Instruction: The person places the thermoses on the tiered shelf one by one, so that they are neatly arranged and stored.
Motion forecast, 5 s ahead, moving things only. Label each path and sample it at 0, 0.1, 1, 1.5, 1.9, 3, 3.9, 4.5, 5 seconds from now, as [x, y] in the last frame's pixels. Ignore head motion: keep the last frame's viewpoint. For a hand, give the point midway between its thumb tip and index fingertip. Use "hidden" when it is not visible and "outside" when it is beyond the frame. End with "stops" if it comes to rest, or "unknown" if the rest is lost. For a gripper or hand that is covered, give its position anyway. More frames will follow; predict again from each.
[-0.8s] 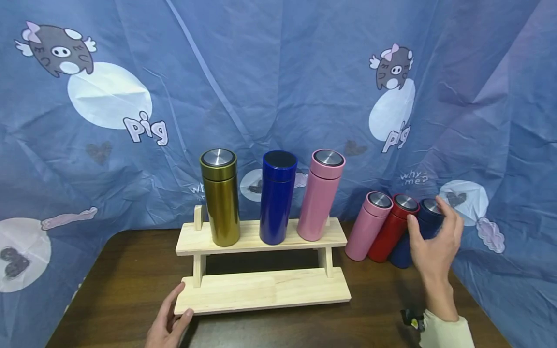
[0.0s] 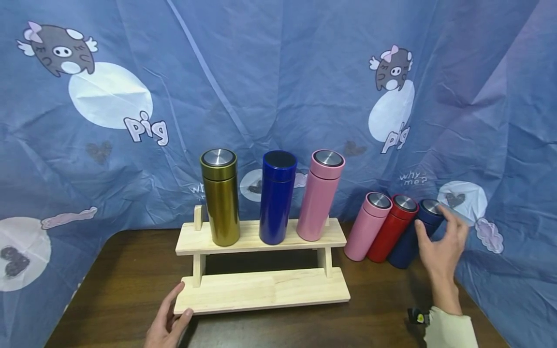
matte navy blue thermos: [416, 233] [416, 233] [416, 233] [422, 231] [441, 227] [393, 238] [332, 246] [284, 249] [256, 249]
right hand: [418, 212] [417, 212] [416, 214] [425, 210] [444, 206] [398, 216] [336, 224] [286, 227] [255, 230]

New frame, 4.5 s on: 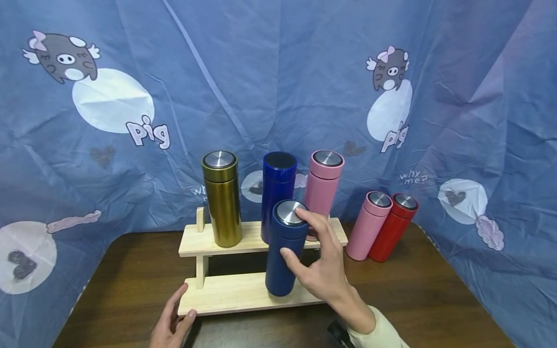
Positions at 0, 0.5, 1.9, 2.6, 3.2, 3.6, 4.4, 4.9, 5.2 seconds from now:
matte navy blue thermos: [285, 248] [257, 250] [215, 261] stops
right hand: [287, 227] [256, 230] [214, 242] [214, 243] [234, 244] [265, 240] [326, 225] [359, 207] [376, 202]

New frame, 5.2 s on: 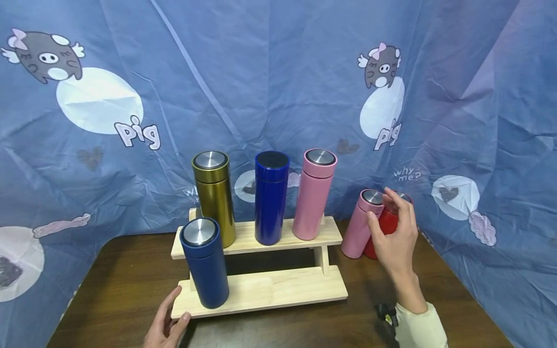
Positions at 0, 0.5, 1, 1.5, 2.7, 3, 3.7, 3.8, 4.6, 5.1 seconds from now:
red thermos: [387, 225] [387, 225] [387, 225] [387, 225] [386, 226] [390, 225] [406, 220] [405, 220] [363, 239] [331, 249]
right hand: [370, 200] [387, 197] [390, 200] [388, 202] [386, 204] [393, 201] [410, 196] [410, 197] [368, 214] [334, 225]

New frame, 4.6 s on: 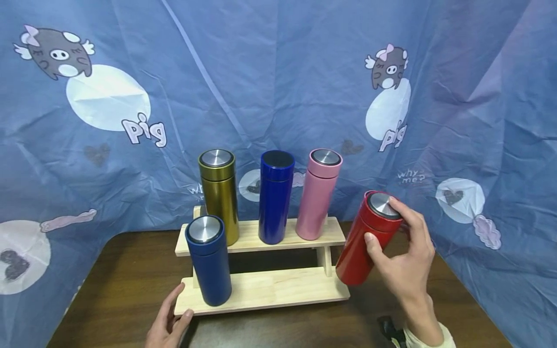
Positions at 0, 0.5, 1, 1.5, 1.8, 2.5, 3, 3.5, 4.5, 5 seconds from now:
red thermos: [368, 239] [336, 249] [312, 253] [289, 254] [277, 257] [269, 261] stops
right hand: [373, 215] [338, 226] [316, 227] [292, 232] [278, 238] [268, 242] [268, 239] [269, 238] [329, 208] [356, 197]

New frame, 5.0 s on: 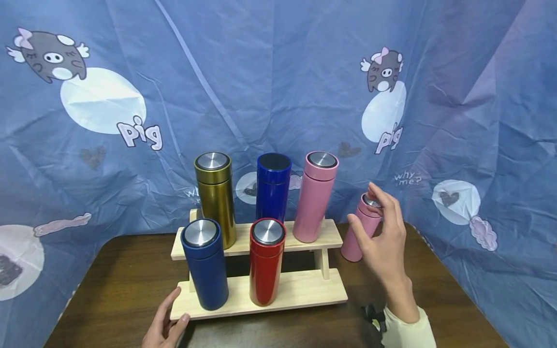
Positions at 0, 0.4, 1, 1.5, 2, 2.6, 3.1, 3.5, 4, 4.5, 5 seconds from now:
pink thermos: [363, 226] [363, 226] [363, 226] [363, 226] [363, 226] [364, 227] [370, 226] [373, 225] [371, 229] [352, 240] [329, 251]
right hand: [353, 200] [368, 195] [368, 199] [365, 203] [363, 206] [366, 208] [371, 204] [375, 202] [375, 206] [358, 216] [335, 230]

